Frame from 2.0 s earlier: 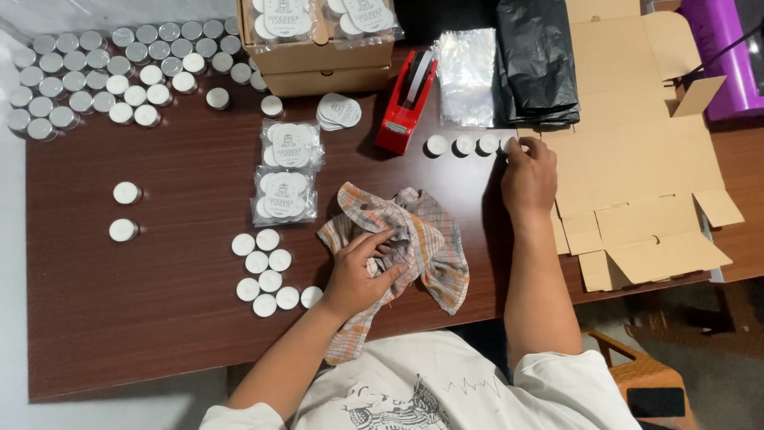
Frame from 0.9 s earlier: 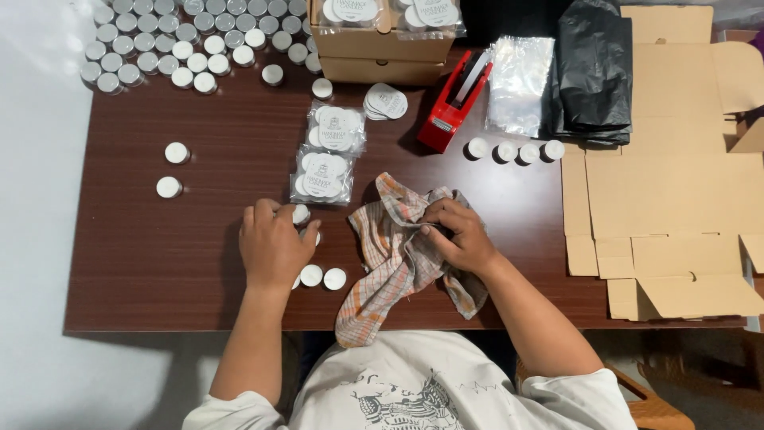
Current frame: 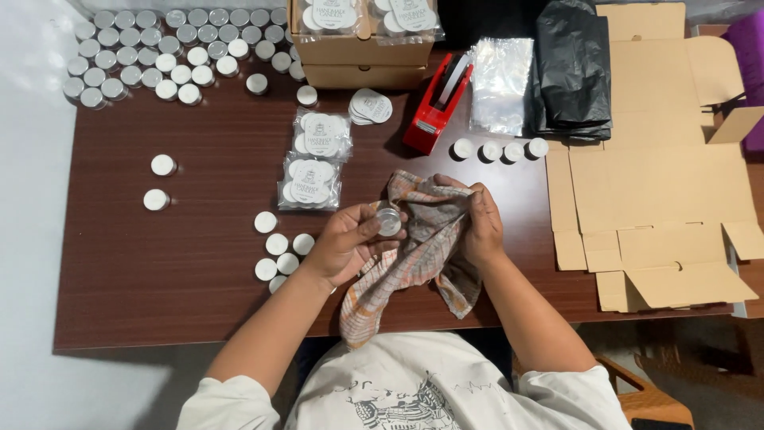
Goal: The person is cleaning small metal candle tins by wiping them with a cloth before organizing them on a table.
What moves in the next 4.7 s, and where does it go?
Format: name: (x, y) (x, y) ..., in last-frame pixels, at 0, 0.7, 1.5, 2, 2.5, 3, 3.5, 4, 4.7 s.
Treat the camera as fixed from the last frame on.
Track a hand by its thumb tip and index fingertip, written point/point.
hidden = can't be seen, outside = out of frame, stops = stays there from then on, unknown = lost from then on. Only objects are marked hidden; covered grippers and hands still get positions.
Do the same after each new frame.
checkered cloth: (418, 245) (407, 255) (406, 259) (403, 261) (403, 253) stops
small metal candle tin: (387, 222) (406, 214) (411, 231) (406, 229) (395, 212) (398, 215) (392, 215) (391, 213) hidden
left hand: (383, 219)/(381, 220) (394, 214)/(400, 214) (416, 239)/(416, 221) (409, 233)/(408, 216) (396, 219)/(394, 199) (397, 222)/(399, 203) (393, 222)/(396, 201) (389, 216)/(396, 201) (402, 215)/(408, 210)
right hand: (475, 191)/(461, 208) (423, 221)/(415, 209) (427, 223)/(416, 219) (425, 231)/(411, 217) (397, 263)/(399, 224) (391, 267)/(395, 219) (397, 265)/(400, 215) (386, 285)/(393, 223) (391, 265)/(398, 200)

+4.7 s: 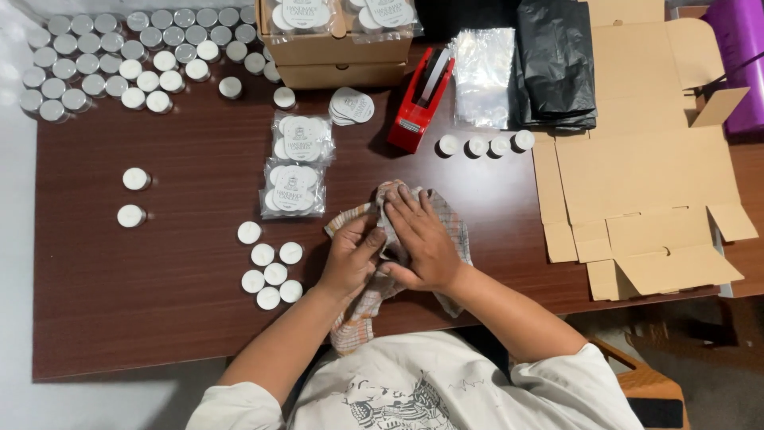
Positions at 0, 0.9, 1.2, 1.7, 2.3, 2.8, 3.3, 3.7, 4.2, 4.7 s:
left hand: (388, 219)/(394, 214) (385, 222)/(388, 212) (380, 214)/(384, 208) (393, 226)/(394, 219) (386, 218)/(389, 212) (399, 245)/(389, 210) (402, 246)/(396, 221) (375, 222)/(376, 204) (375, 219)/(379, 212) (374, 220)/(375, 214)
right hand: (380, 271)/(383, 204) (375, 286)/(379, 217) (375, 292)/(379, 222) (379, 283)/(383, 211) (377, 294)/(380, 221) (399, 281)/(385, 230) (405, 293)/(385, 248) (383, 272)/(382, 210) (379, 269)/(378, 216) (387, 272)/(382, 217)

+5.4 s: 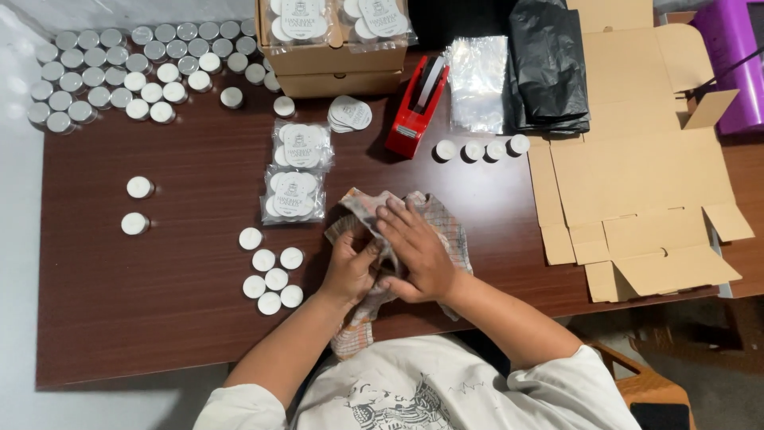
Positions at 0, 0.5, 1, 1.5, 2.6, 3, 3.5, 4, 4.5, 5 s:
small metal candle tin: hidden hidden (379, 232) (371, 227) (369, 224) (367, 225) (365, 225) (384, 229) (390, 234) (393, 242)
left hand: (387, 233)/(387, 227) (392, 239)/(390, 240) (381, 236)/(383, 219) (372, 227)/(373, 215) (370, 227)/(370, 210) (395, 235)/(395, 230) (366, 224)/(372, 214) (376, 229)/(385, 207) (393, 243)/(389, 218) (401, 248)/(396, 224)
right hand: (380, 286)/(374, 221) (382, 275)/(380, 210) (382, 276)/(382, 213) (383, 281)/(379, 222) (382, 288)/(377, 227) (381, 269)/(382, 208) (389, 258)/(370, 240) (446, 225)/(415, 204) (403, 230)/(398, 226) (410, 232)/(394, 232)

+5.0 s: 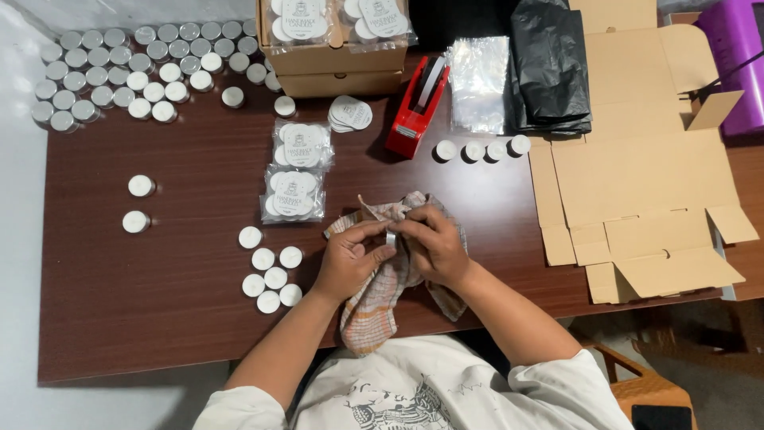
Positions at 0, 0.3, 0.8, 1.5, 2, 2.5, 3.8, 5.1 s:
small metal candle tin: (390, 240) (391, 240) (381, 227) (386, 234) (384, 233) (384, 231) (387, 231) (392, 244)
left hand: (399, 246)/(394, 222) (401, 250)/(396, 226) (386, 234)/(383, 212) (389, 237)/(387, 217) (381, 235)/(387, 215) (378, 231)/(386, 216) (387, 239)/(393, 222) (397, 253)/(388, 215)
right hand: (408, 230)/(391, 230) (404, 239)/(389, 240) (394, 235)/(385, 229) (406, 224)/(394, 221) (400, 237)/(388, 232) (392, 253)/(375, 250) (397, 232)/(383, 234) (406, 233)/(386, 231)

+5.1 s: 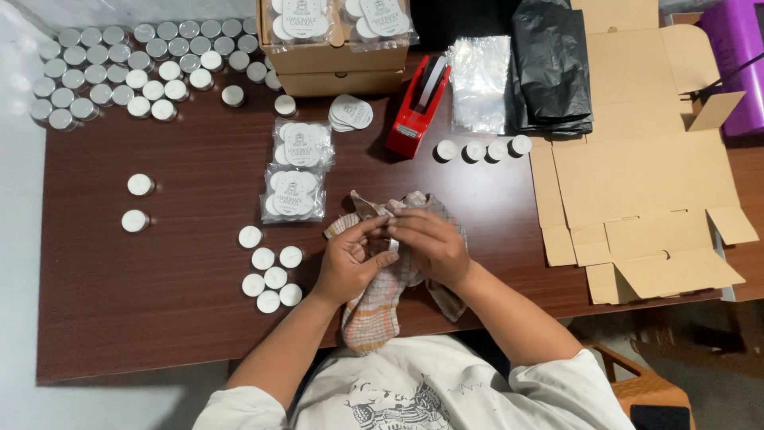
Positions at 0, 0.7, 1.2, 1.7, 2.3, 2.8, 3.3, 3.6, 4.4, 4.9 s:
small metal candle tin: (393, 245) (389, 235) (374, 224) (369, 223) (376, 231) (373, 229) (370, 225) (370, 226) (369, 222) (388, 234)
left hand: (398, 254)/(389, 215) (397, 252)/(386, 209) (374, 226)/(372, 208) (371, 229)/(368, 210) (378, 231)/(375, 212) (373, 231)/(374, 213) (372, 227)/(373, 209) (373, 229)/(375, 212) (365, 223)/(370, 207) (403, 253)/(392, 211)
right hand: (407, 234)/(387, 232) (399, 247)/(382, 244) (377, 264)/(381, 210) (380, 277)/(376, 232) (378, 265)/(375, 213) (376, 270)/(376, 214) (376, 277)/(376, 217) (375, 278)/(376, 215) (378, 286)/(374, 237) (394, 260)/(385, 233)

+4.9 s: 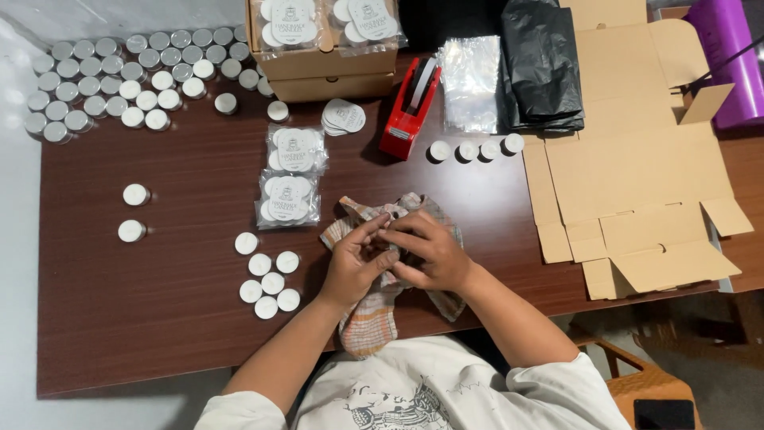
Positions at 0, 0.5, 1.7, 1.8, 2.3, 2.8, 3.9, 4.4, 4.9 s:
checkered cloth: (389, 268) (402, 259) (377, 265) (377, 266) (380, 265) (394, 265) (382, 268) stops
small metal candle tin: (382, 236) (506, 175) (512, 168) stops
small metal candle tin: (286, 263) (286, 263) (286, 262) (287, 261) (298, 253) (374, 218) (375, 222) (375, 227) (368, 217)
left hand: (398, 254)/(387, 213) (416, 270)/(407, 239) (294, 274)/(291, 246) (292, 272)/(288, 247) (303, 257)/(301, 239) (372, 223)/(375, 199) (381, 234)/(376, 213) (384, 238)/(378, 215) (373, 229)/(374, 207)
right hand: (390, 261)/(380, 235) (496, 180)/(516, 164) (388, 241)/(384, 238) (389, 239)/(384, 236) (407, 222)/(404, 220) (429, 214)/(440, 220) (391, 246)/(378, 222) (388, 275)/(375, 239) (374, 284)/(369, 223)

